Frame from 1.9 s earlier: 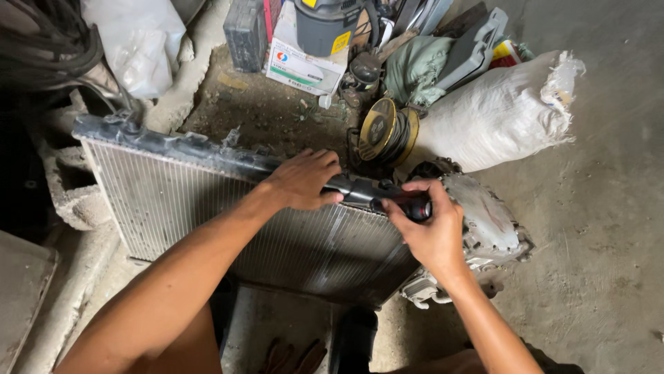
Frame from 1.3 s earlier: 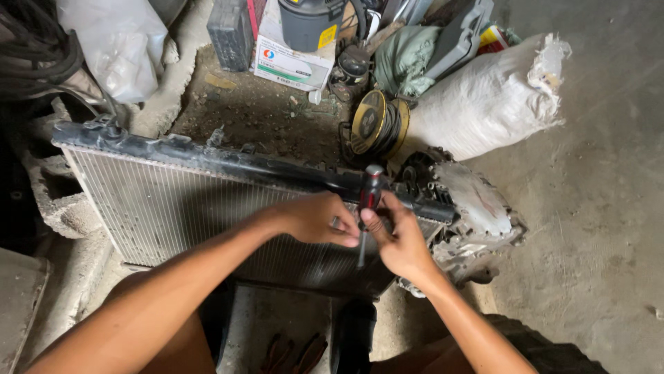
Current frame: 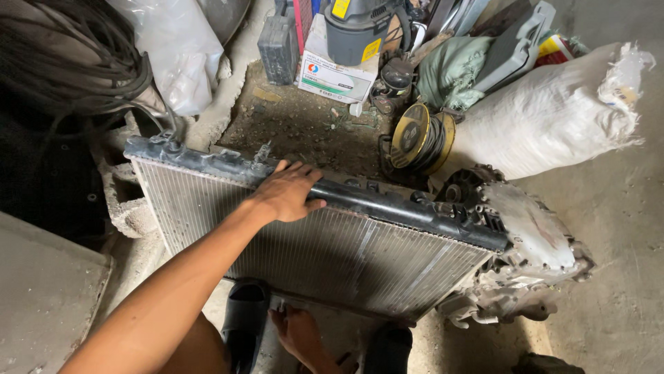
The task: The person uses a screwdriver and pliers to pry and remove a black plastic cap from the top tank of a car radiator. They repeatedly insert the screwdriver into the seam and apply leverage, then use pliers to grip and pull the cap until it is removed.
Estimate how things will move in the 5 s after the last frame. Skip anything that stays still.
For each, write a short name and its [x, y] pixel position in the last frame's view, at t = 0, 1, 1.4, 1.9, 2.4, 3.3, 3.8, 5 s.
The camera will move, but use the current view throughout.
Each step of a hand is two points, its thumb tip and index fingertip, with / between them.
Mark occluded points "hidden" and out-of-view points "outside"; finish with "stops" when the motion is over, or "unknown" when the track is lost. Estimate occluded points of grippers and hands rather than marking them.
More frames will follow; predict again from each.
red and black screwdriver: [282, 310] [279, 295] [401, 290] [331, 298] [418, 255] [388, 261] [386, 263] [428, 246]
left hand: [324, 205]/[319, 175] [321, 206]/[320, 182] [348, 322]/[339, 300] [350, 283]/[331, 273] [341, 190]/[329, 192] [342, 206]/[300, 227] [338, 210]/[303, 227] [339, 219]/[307, 227]
right hand: [258, 341]/[256, 345] [264, 301]/[273, 308] [416, 284]/[383, 275] [344, 306]/[349, 285] [425, 234]/[410, 254] [381, 240]/[382, 263] [383, 239]/[387, 265] [423, 220]/[429, 222]

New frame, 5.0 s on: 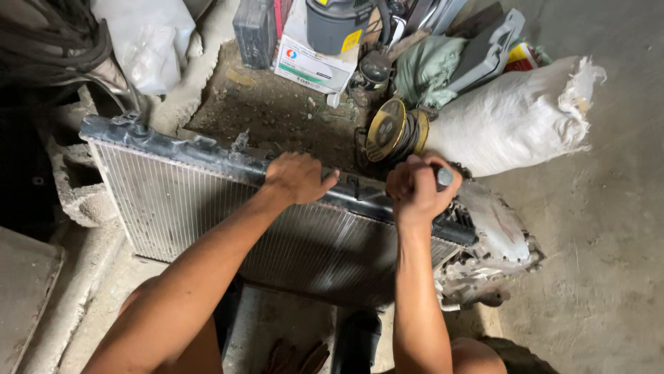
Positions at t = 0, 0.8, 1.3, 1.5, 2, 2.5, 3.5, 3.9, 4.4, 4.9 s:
red and black screwdriver: [420, 184] [398, 211] [387, 181] [380, 170] [405, 201] [392, 228] [393, 204] [398, 226] [392, 225] [392, 216]
left hand: [338, 173]/[306, 185] [359, 228]/[360, 188] [357, 217]/[354, 189] [357, 215]/[353, 190] [342, 201]/[318, 188] [342, 216]/[308, 192] [339, 186]/[301, 202] [338, 184]/[301, 197] [335, 185]/[293, 200] [335, 184]/[299, 195]
right hand: [417, 161]/[422, 164] [383, 189]/[388, 209] [387, 154]/[380, 169] [378, 139]/[374, 158] [407, 180]/[407, 191] [395, 209]/[394, 231] [400, 181]/[393, 192] [445, 223]/[414, 232] [430, 210]/[419, 232] [428, 201]/[420, 216]

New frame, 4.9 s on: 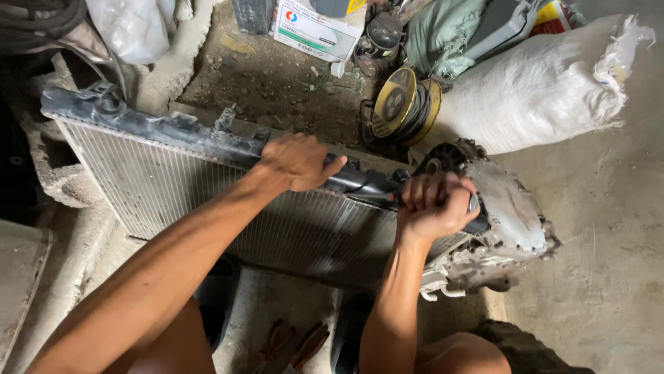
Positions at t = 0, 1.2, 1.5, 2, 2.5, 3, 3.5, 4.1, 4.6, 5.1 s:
red and black screwdriver: [413, 199] [414, 201] [412, 167] [403, 146] [414, 192] [413, 191] [409, 152] [402, 138] [412, 160] [387, 150]
left hand: [346, 163]/[306, 176] [353, 201]/[342, 159] [354, 194]/[348, 152] [355, 191]/[348, 156] [355, 198]/[345, 157] [356, 198]/[348, 160] [356, 189]/[347, 158] [363, 187]/[353, 159] [363, 190]/[350, 155] [359, 188]/[353, 150]
right hand: [456, 182]/[446, 200] [431, 178]/[426, 200] [433, 136]/[424, 157] [427, 102]/[417, 122] [441, 172]/[432, 193] [425, 167]/[425, 188] [425, 115]/[418, 126] [416, 96]/[411, 114] [422, 131]/[421, 152] [395, 112]/[377, 142]

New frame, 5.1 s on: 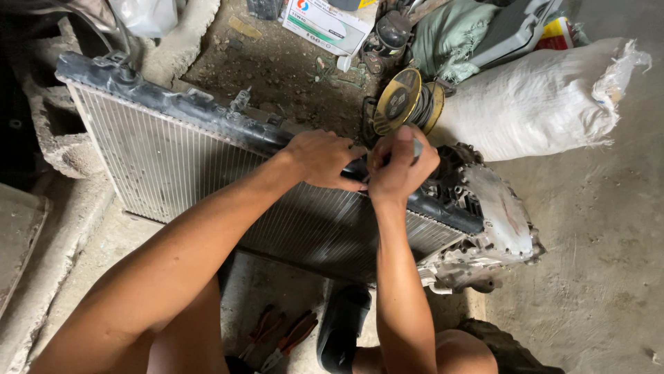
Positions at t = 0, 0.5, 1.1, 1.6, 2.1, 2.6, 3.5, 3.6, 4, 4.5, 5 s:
red and black screwdriver: [396, 162] [373, 157] [335, 166] [388, 129] [388, 118] [386, 113] [394, 171] [396, 179] [405, 138] [393, 126] [394, 118]
left hand: [360, 194]/[357, 154] [351, 190]/[337, 161] [334, 170]/[349, 150] [360, 186]/[352, 155] [361, 183]/[356, 154] [362, 181]/[360, 151] [356, 196]/[358, 154] [356, 197]/[359, 155] [362, 187]/[360, 154] stops
right hand: [410, 126]/[387, 153] [359, 125]/[362, 146] [319, 144]/[330, 147] [382, 99]/[380, 116] [381, 85]/[381, 106] [382, 77]/[382, 97] [386, 137]/[385, 158] [386, 143]/[385, 164] [411, 103]/[404, 120] [396, 88]/[393, 108] [400, 77]/[397, 99]

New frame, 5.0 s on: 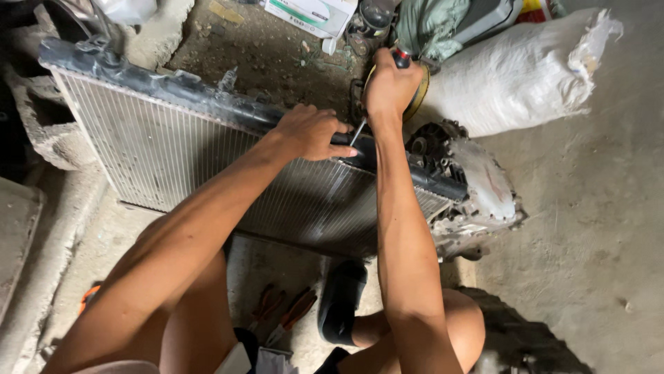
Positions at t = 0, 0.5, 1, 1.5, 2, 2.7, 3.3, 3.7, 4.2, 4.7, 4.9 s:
red and black screwdriver: [380, 91] [384, 99] [376, 90] [386, 91] [383, 99] [379, 100] [426, 150] [449, 182] [446, 194] [316, 256] [306, 261]
left hand: [352, 158]/[347, 131] [351, 158]/[348, 130] [350, 157]/[346, 131] [353, 156]/[347, 132] [349, 158]/[345, 136] [348, 143]/[342, 130] [337, 169]/[348, 135] [329, 171]/[338, 166] [322, 168]/[322, 164] [314, 158]/[312, 155] [305, 151]/[302, 144]
right hand: [384, 50]/[382, 72] [388, 55]/[386, 74] [380, 43]/[375, 66] [384, 48]/[381, 64] [386, 56]/[380, 76] [386, 27]/[384, 39] [415, 112]/[412, 122] [438, 149]/[439, 164] [433, 164]/[430, 173] [314, 270]/[308, 250] [275, 269]/[275, 252]

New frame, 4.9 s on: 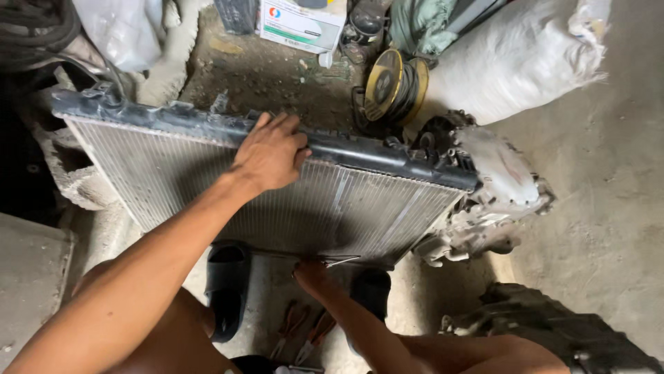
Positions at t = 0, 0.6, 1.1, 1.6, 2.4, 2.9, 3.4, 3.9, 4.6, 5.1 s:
red and black screwdriver: [324, 264] [314, 274] [314, 274] [314, 274] [314, 274] [314, 274] [314, 274] [314, 274] hidden hidden
orange and black pliers: [316, 335] [310, 345] [324, 310] [369, 204] [378, 161] [375, 157] [368, 164] [356, 186] [333, 236] [311, 229]
left hand: [302, 154]/[299, 148] [284, 158]/[289, 142] [307, 228]/[320, 206] [356, 230]/[358, 209] [382, 162]/[392, 157] [380, 162]/[382, 159] [356, 207]/[372, 145] [349, 166]/[353, 169] [364, 202]/[351, 209] [348, 232]/[335, 225]
right hand: [295, 276]/[294, 260] [315, 339]/[303, 320] [319, 320]/[334, 326] [392, 218]/[375, 194] [386, 181]/[408, 132] [379, 173]/[395, 113] [367, 168]/[361, 142] [351, 183]/[353, 174] [327, 252]/[325, 249] [292, 248]/[285, 241]

